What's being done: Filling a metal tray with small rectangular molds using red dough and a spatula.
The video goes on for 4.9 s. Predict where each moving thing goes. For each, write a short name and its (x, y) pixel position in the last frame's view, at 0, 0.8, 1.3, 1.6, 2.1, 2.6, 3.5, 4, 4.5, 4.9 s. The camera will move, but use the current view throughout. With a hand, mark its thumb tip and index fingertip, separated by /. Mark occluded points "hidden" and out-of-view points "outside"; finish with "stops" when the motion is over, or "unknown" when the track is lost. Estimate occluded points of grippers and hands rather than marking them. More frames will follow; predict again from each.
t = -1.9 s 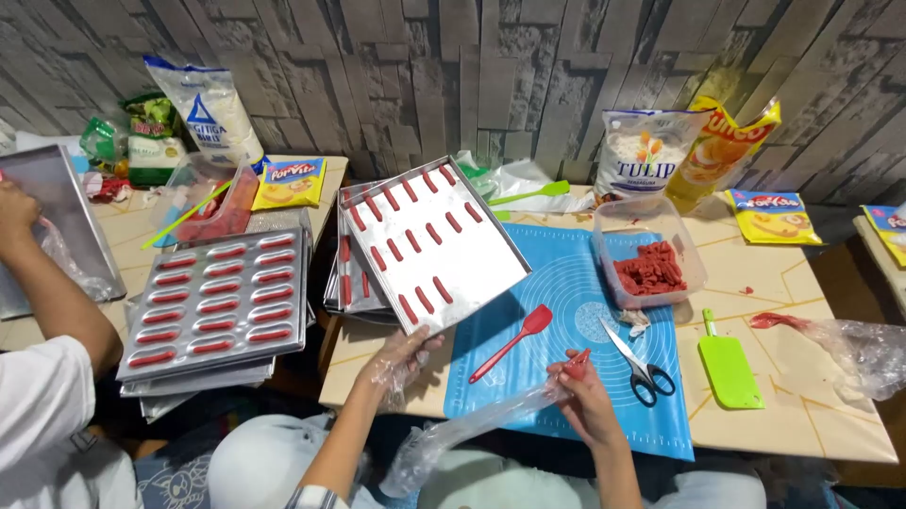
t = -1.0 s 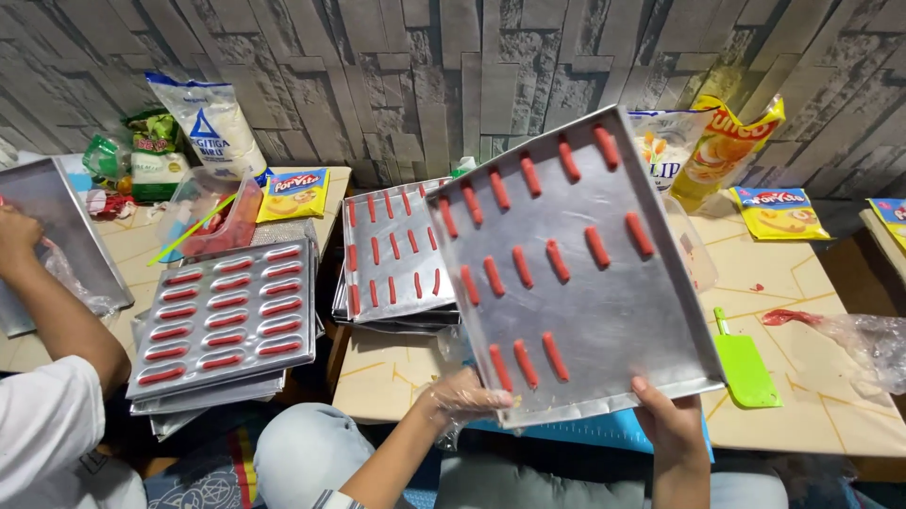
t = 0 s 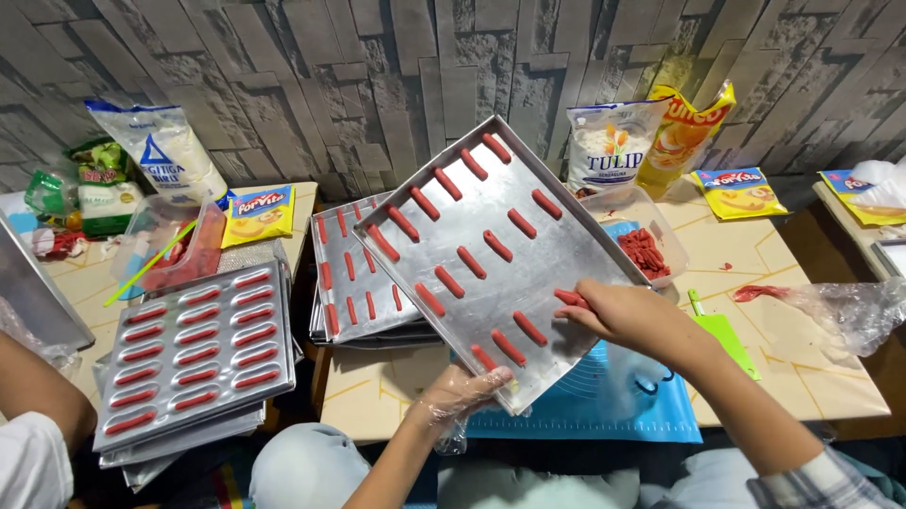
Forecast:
flat metal baking tray with red dough strips: (501, 263) (467, 250) (464, 250) (465, 250) (464, 252) (462, 252) (462, 253) (462, 250) (470, 251) (486, 270)
clear piping bag with red dough: (576, 300) (543, 275) (537, 275) (539, 277) (540, 280) (541, 284) (544, 292) (547, 295) (556, 307) (562, 320)
left hand: (510, 376)/(498, 358) (505, 357)/(498, 346) (505, 358)/(495, 349) (507, 357)/(496, 350) (504, 359)/(502, 362) (502, 358)/(496, 350) (503, 361)/(491, 352) (501, 359)/(489, 352) (502, 359)/(494, 352) (497, 354)/(488, 340)
right hand: (564, 316)/(588, 313) (533, 292)/(563, 291) (531, 296)/(561, 283) (532, 296)/(563, 284) (533, 299)/(566, 288) (541, 301)/(569, 292) (558, 296)/(568, 299) (560, 295)/(571, 298) (552, 307)/(575, 317) (561, 322)/(585, 331)

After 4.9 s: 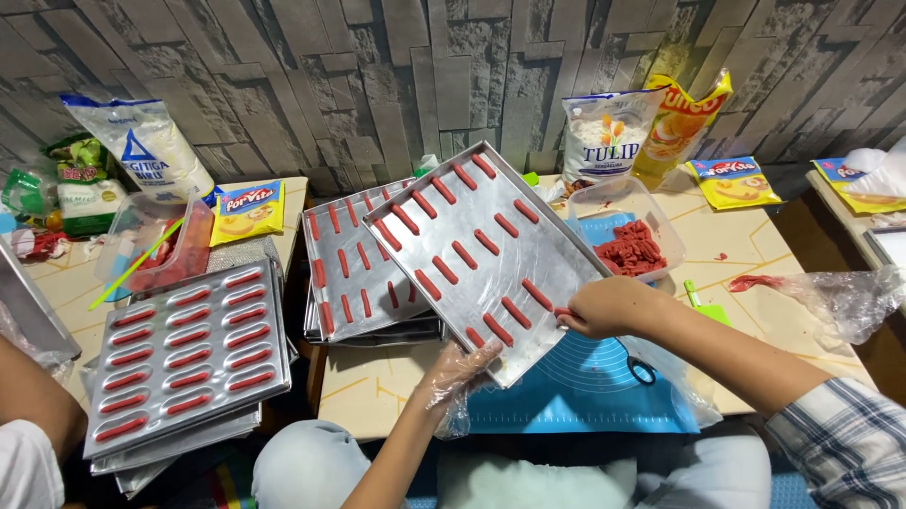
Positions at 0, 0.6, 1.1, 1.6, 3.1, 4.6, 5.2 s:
flat metal baking tray with red dough strips: (487, 263) (518, 267) (524, 262) (524, 264) (515, 257) (511, 253) (507, 252)
clear piping bag with red dough: (565, 312) (605, 321) (643, 325) (622, 300) (585, 292) (577, 296) (575, 303)
left hand: (500, 348)/(490, 334) (497, 335)/(484, 328) (496, 333)/(485, 313) (492, 334)/(479, 306) (488, 328)/(471, 296) (493, 317)/(474, 292) (486, 317)/(466, 291)
right hand: (564, 315)/(588, 324) (617, 336)/(607, 315) (642, 336)/(638, 299) (611, 305)/(602, 312) (575, 298)/(592, 309) (572, 299)/(585, 314) (573, 305)/(582, 321)

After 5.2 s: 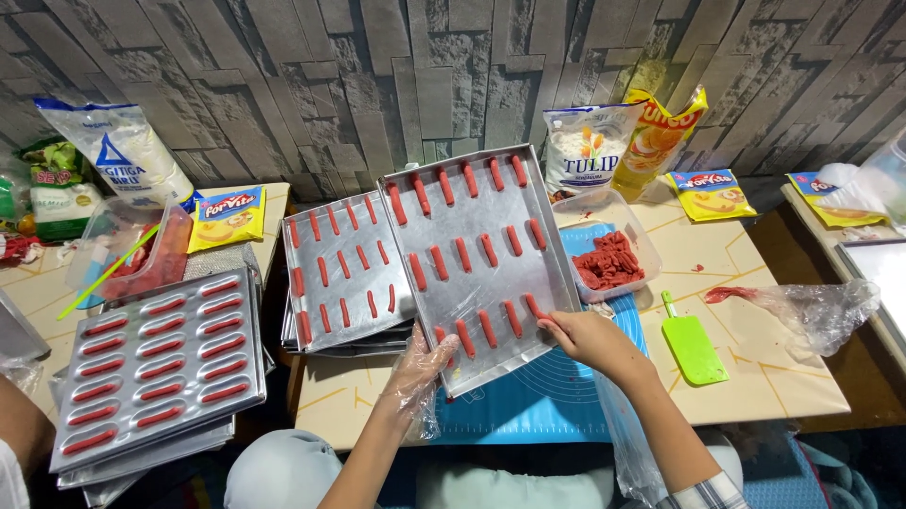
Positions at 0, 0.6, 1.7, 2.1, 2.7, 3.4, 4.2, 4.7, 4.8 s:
flat metal baking tray with red dough strips: (478, 269) (477, 268) (474, 267) (470, 266) (466, 262) (434, 270) (401, 270) stops
clear piping bag with red dough: (546, 320) (542, 325) (561, 335) (601, 365) (600, 380) (569, 407) (572, 416) stops
left hand: (456, 335)/(439, 307) (455, 333)/(435, 305) (447, 333)/(427, 306) (443, 335)/(431, 308) (440, 337)/(435, 315) (383, 310)/(365, 311) (350, 309)/(336, 294) stops
right hand: (544, 322)/(554, 337) (544, 327)/(556, 345) (553, 338)/(581, 357) (605, 364)/(586, 360) (604, 376)/(590, 344) (568, 397)/(574, 383) (569, 404)/(575, 390) (569, 400)/(581, 375) (571, 398)/(584, 367)

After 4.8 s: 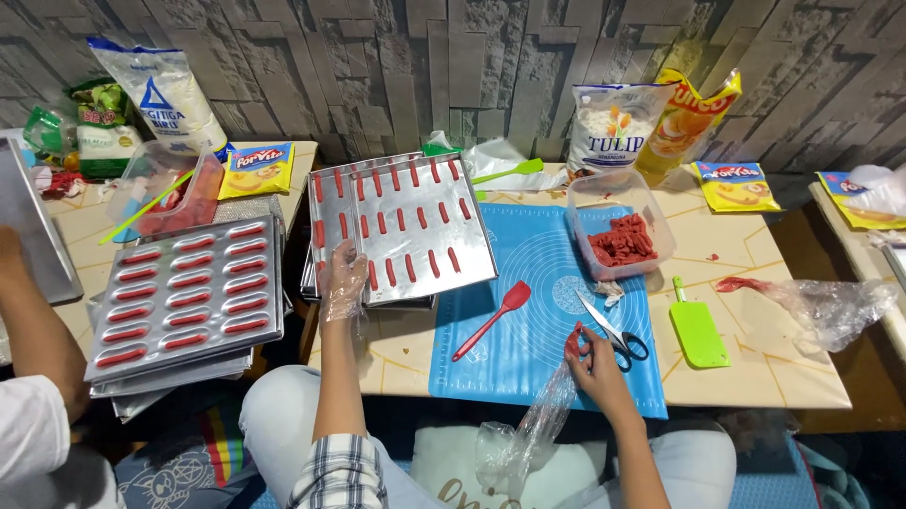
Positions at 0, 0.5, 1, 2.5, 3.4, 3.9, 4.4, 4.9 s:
clear piping bag with red dough: (563, 372) (554, 398) (554, 398) (526, 335) (527, 334) (525, 327) (521, 332) (520, 333)
red silicone spatula: (493, 320) (498, 319) (539, 296) (581, 332) (555, 305) (582, 312) (574, 321) (546, 312)
left hand: (362, 260)/(349, 244) (453, 283)/(452, 261) (519, 343)/(532, 328) (514, 379)/(532, 364) (515, 386)/(523, 384) (530, 379)/(527, 379) stops
right hand: (568, 358)/(584, 332) (485, 334)/(480, 322) (547, 317)/(552, 300) (552, 328)/(546, 323) (548, 316)/(553, 307) (546, 305)/(549, 294) (541, 315)/(541, 305) (539, 318)/(544, 308)

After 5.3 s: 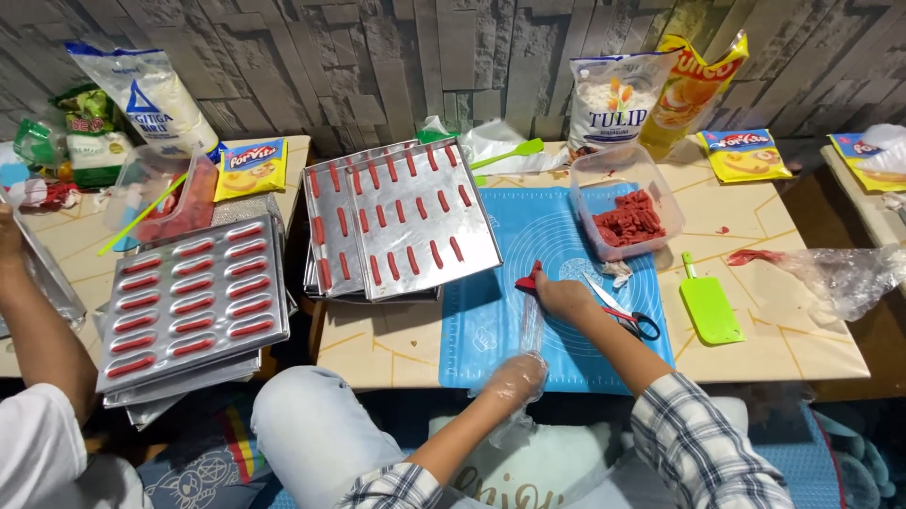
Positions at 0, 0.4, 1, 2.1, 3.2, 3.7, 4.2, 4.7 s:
flat metal baking tray with red dough strips: (420, 219) (420, 219) (420, 219) (411, 218) (425, 189) (439, 197) (452, 207) (441, 211)
clear piping bag with red dough: (531, 322) (536, 319) (539, 329) (567, 348) (610, 305) (577, 235) (562, 228) (551, 226)
red silicone spatula: (578, 303) (556, 291) (573, 264) stops
left hand: (537, 376)/(534, 372) (541, 383)/(536, 375) (405, 295)/(408, 274) (356, 277)/(344, 263) (429, 314)/(424, 296) (464, 323)/(444, 319) (449, 313)/(435, 302) (449, 318)/(440, 314)
right hand: (547, 290)/(543, 281) (555, 296)/(558, 281) (534, 287)/(555, 279) (584, 311)/(558, 311) (606, 302)/(594, 327) (571, 248)/(577, 238) (562, 244)/(565, 243) (542, 238)/(568, 244)

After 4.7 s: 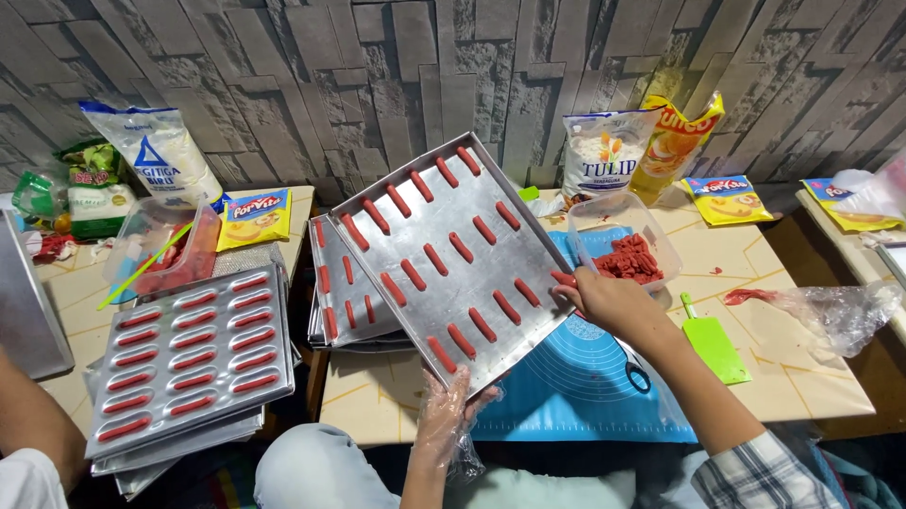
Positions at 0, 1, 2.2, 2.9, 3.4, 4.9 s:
flat metal baking tray with red dough strips: (454, 264) (450, 268) (441, 267) (442, 257) (439, 264) (552, 340)
clear piping bag with red dough: (566, 280) (549, 273) (547, 288) (549, 297) (577, 299) (699, 412)
left hand: (466, 375)/(454, 369) (469, 374)/(453, 366) (461, 372)/(444, 366) (464, 370)/(451, 374) (454, 369)/(420, 369) (520, 426)/(498, 386)
right hand: (558, 292)/(583, 298) (552, 287)/(574, 283) (554, 297)/(558, 299) (546, 295)/(557, 303) (573, 299)/(591, 320) (642, 410)/(627, 390)

